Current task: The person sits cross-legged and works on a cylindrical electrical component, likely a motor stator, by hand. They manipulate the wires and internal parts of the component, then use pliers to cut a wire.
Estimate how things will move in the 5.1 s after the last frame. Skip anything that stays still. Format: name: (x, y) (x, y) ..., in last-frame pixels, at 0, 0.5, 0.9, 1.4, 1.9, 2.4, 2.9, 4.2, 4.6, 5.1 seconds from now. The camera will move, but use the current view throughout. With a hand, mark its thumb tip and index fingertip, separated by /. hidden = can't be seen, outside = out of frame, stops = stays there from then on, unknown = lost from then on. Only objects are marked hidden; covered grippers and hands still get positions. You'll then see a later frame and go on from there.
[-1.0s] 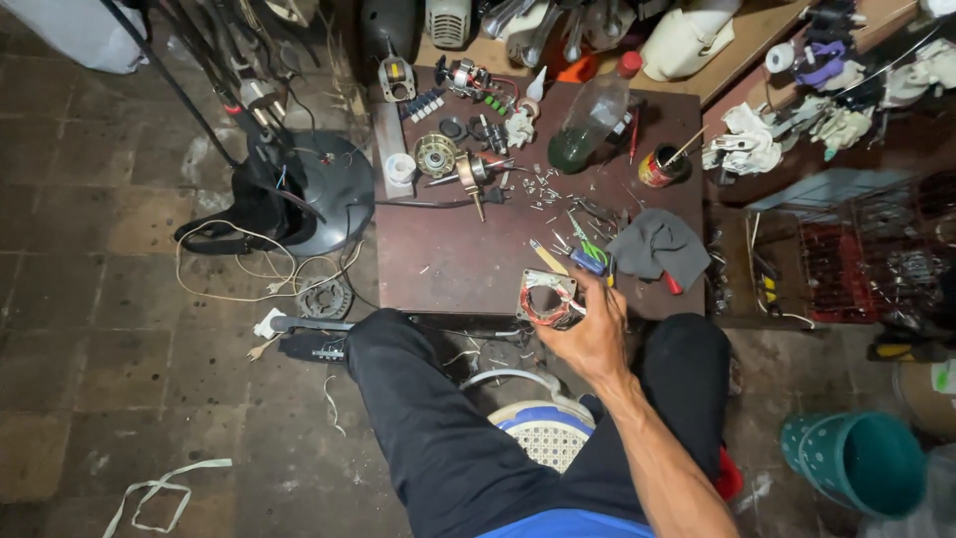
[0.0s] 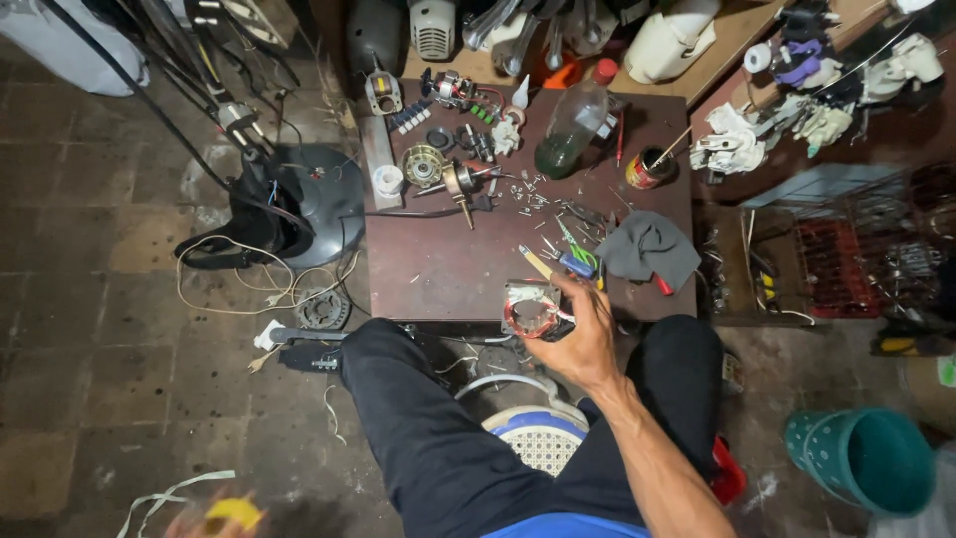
motor stator with copper windings: (530, 311) (534, 347) (561, 358) (596, 388) (581, 380) (523, 341) (533, 340) (465, 275) (461, 273) (473, 269)
yellow-handled needle-nose pliers: hidden (484, 316) (510, 320) (561, 340) (655, 265) (637, 363) (682, 367) (605, 372) (599, 347) (563, 329)
right hand: (524, 331)/(553, 280) (530, 378)/(541, 297) (584, 401)/(563, 304) (579, 343)/(558, 317) (702, 235)/(677, 229) (625, 351)/(608, 320) (663, 377)/(631, 365) (588, 370)/(584, 362) (591, 342)/(585, 332) (552, 334)/(549, 334)

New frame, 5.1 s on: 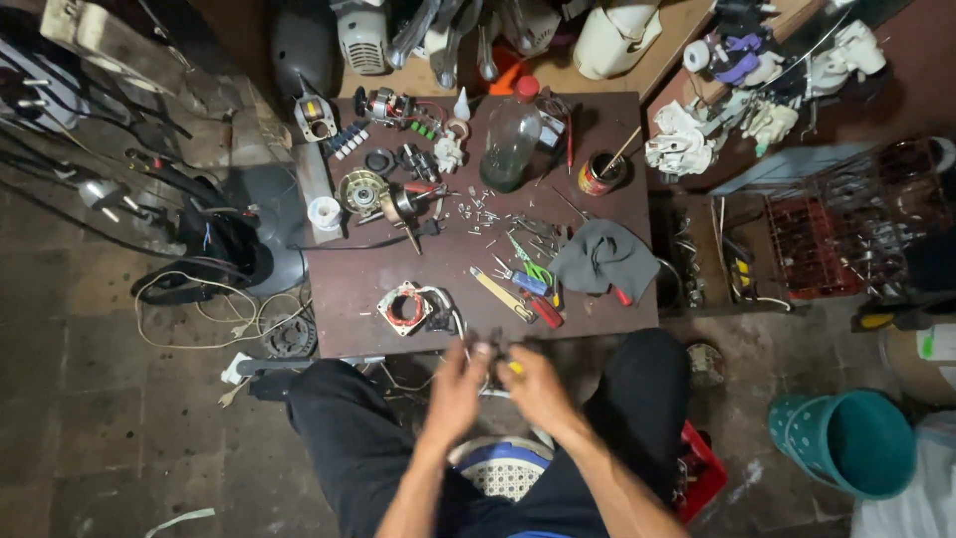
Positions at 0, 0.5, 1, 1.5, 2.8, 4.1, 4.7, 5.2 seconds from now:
yellow-handled needle-nose pliers: (508, 363) (476, 379) (504, 385) (509, 389) (501, 352) (565, 378) (539, 384) (550, 387)
green-and-black-handled pliers: hidden hidden hidden (545, 237) (601, 408) (616, 397) (603, 421) (613, 407)
gray cloth rag: (605, 259) (605, 259) (627, 261) (633, 275) stops
left hand: (478, 344)/(473, 333) (500, 398)/(504, 370) (517, 386)/(541, 393) (526, 394)/(550, 380) (493, 404)/(508, 323) (541, 393)/(556, 371) (540, 401)/(557, 379) (574, 396)/(550, 400)
right hand: (496, 370)/(494, 369) (545, 258)/(541, 264) (546, 236)/(549, 229) (566, 204)/(563, 193) (578, 416)/(573, 386) (594, 399)/(600, 398) (585, 439)/(589, 434) (590, 430)/(605, 381)

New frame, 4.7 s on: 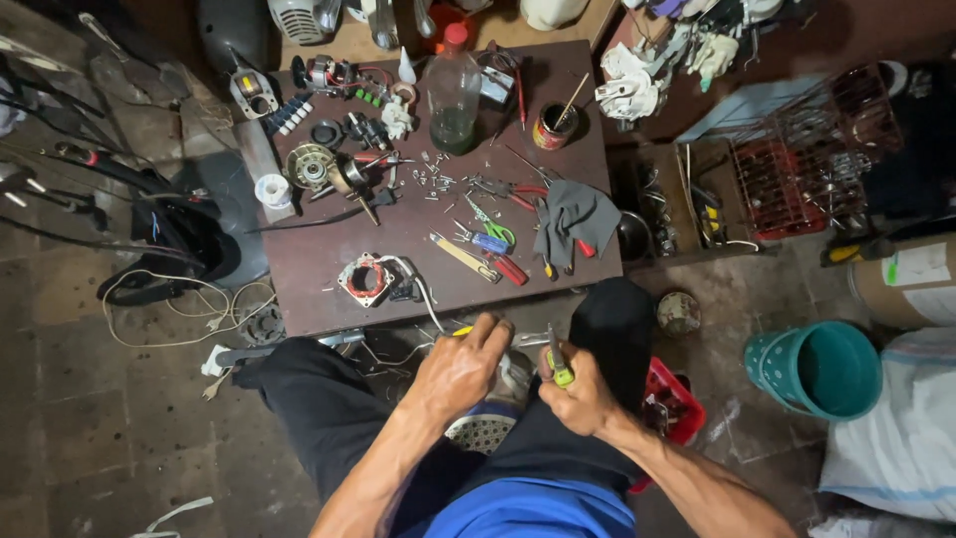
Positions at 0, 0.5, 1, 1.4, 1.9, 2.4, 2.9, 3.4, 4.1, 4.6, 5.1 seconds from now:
yellow-handled needle-nose pliers: (490, 336) (493, 335) (483, 347) (490, 345) (488, 328) (494, 329) (497, 334) (509, 341) (505, 362) (473, 342) (454, 321)
green-and-black-handled pliers: (559, 366) (563, 351) (574, 362) (567, 364) (585, 335) (564, 347) (569, 344) (564, 362) (558, 392) (540, 355) (546, 370)
left hand: (492, 352)/(508, 330) (514, 340)/(496, 348) (517, 361)/(506, 387) (518, 355)/(511, 377) (520, 345)/(504, 342) (502, 337)/(505, 319) (495, 344)/(494, 315) (515, 349)/(494, 341) (502, 363)/(495, 353) (494, 335)/(464, 346) (500, 325)/(469, 358)
right hand: (543, 386)/(545, 380) (542, 374)/(555, 327) (555, 390)/(559, 345) (554, 391)/(552, 346) (568, 368)/(554, 330) (553, 375)/(538, 347) (558, 366)/(570, 311) (544, 389)/(553, 386) (553, 427)/(560, 416) (534, 390)/(546, 320) (534, 400)/(525, 365)

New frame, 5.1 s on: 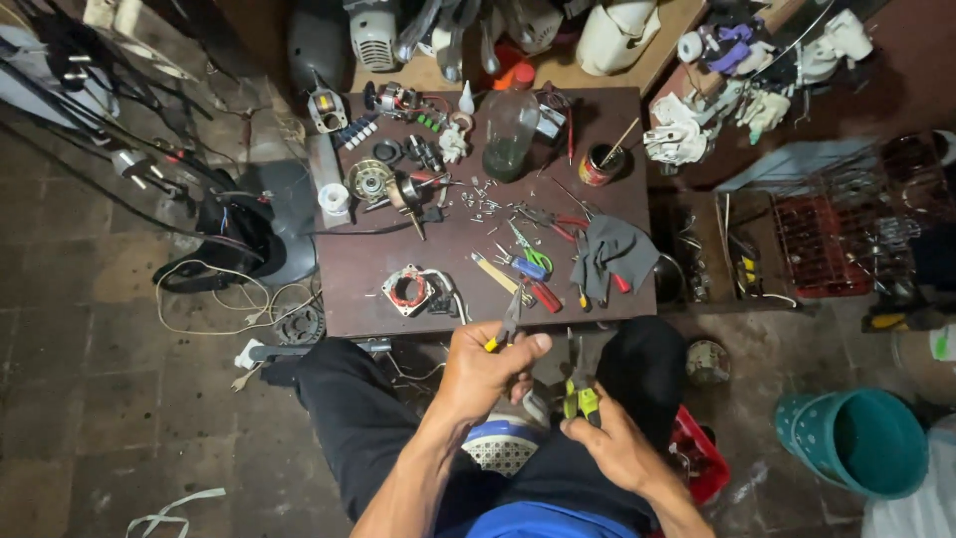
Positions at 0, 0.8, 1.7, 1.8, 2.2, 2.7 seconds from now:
yellow-handled needle-nose pliers: (505, 330) (539, 379) (540, 391) (540, 392) (542, 395) (547, 400)
green-and-black-handled pliers: (580, 393) (611, 380) (604, 394) (603, 393) (611, 397) (608, 400)
left hand: (548, 339)/(516, 367) (551, 380)/(557, 400) (578, 441)/(528, 418) (579, 439)/(529, 415) (575, 437)/(531, 417) (544, 419)/(534, 421)
right hand: (566, 421)/(559, 387) (596, 398)/(589, 370) (594, 417)/(604, 360) (593, 416)/(606, 359) (603, 413)/(590, 395) (607, 418)/(619, 413)

